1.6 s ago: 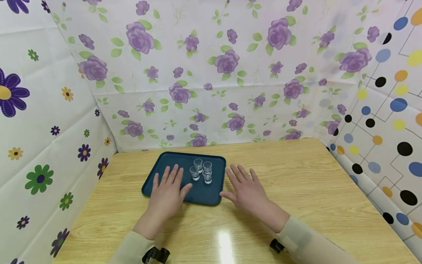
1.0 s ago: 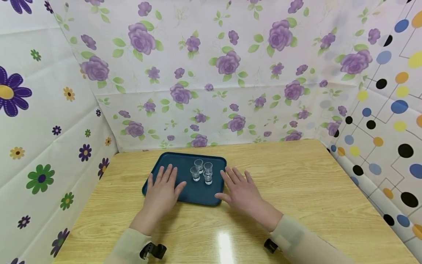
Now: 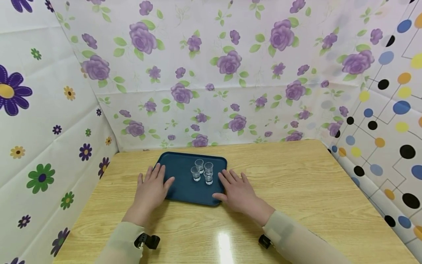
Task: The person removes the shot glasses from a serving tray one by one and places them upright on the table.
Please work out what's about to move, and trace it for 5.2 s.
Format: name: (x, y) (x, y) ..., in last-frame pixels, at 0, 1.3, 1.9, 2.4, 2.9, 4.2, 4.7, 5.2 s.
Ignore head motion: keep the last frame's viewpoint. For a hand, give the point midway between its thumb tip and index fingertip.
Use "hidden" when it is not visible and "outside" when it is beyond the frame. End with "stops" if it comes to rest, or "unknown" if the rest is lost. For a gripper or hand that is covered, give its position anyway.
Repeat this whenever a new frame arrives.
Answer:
dark teal serving tray: (186, 178) (187, 178) (189, 178) (195, 178) (202, 178) (213, 177) stops
clear shot glass: (208, 177) (208, 177) (211, 177) (218, 176) (224, 175) (236, 173) stops
clear shot glass: (208, 168) (208, 168) (211, 167) (216, 167) (223, 166) (233, 165) stops
clear shot glass: (199, 166) (199, 166) (202, 165) (207, 165) (213, 165) (223, 163) stops
clear shot glass: (196, 174) (196, 174) (198, 174) (204, 173) (211, 174) (222, 172) stops
right hand: (214, 183) (214, 186) (217, 185) (224, 183) (231, 182) (242, 178) (239, 171) (235, 168)

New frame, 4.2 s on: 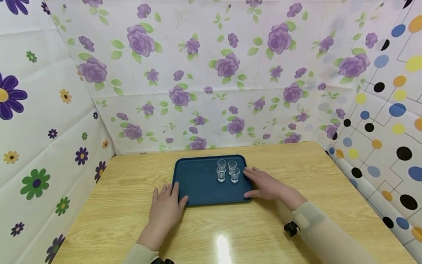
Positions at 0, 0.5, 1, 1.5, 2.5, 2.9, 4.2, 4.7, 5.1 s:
clear shot glass: (235, 175) (235, 175) (235, 175) (235, 175) (235, 176) (243, 172) (268, 161) stops
left hand: (180, 189) (175, 183) (173, 184) stops
right hand: (240, 181) (238, 173) (234, 171) (232, 171) (231, 174) (239, 170) (263, 159) stops

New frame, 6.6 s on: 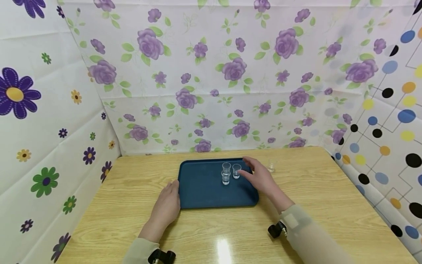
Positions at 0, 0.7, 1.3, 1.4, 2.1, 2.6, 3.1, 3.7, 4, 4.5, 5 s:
clear shot glass: (237, 171) (236, 171) (237, 171) (237, 171) (242, 171) (252, 169) (271, 168) (285, 167) stops
right hand: (238, 163) (231, 163) (231, 166) (231, 167) (236, 168) (246, 165) (264, 163) (278, 161) stops

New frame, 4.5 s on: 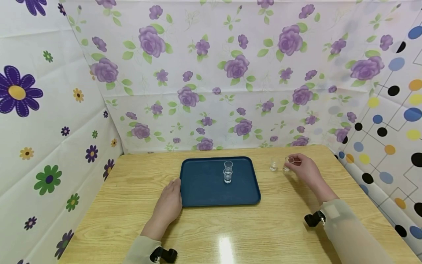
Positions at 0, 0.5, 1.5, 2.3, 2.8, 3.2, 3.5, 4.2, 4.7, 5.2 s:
right hand: (282, 159) (281, 160) (274, 153) (247, 159) (238, 160) (232, 163) (229, 164) stops

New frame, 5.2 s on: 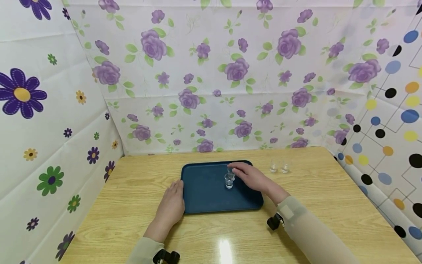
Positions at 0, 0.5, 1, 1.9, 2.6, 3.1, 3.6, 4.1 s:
clear shot glass: (231, 172) (234, 174) (234, 173) (246, 173) (267, 175) (276, 178) (278, 180) (279, 181)
right hand: (228, 167) (231, 168) (230, 169) (242, 170) (262, 170) (270, 173) (273, 175) (274, 176)

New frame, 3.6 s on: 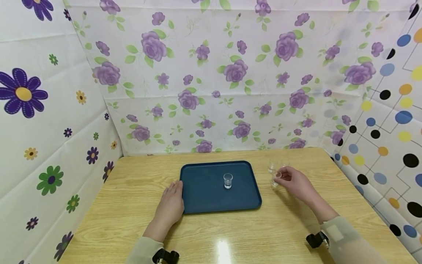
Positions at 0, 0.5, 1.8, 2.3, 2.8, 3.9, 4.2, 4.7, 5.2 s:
right hand: (271, 175) (272, 176) (253, 164) (237, 169) (229, 171) (227, 175) (226, 175) (223, 176) (223, 178)

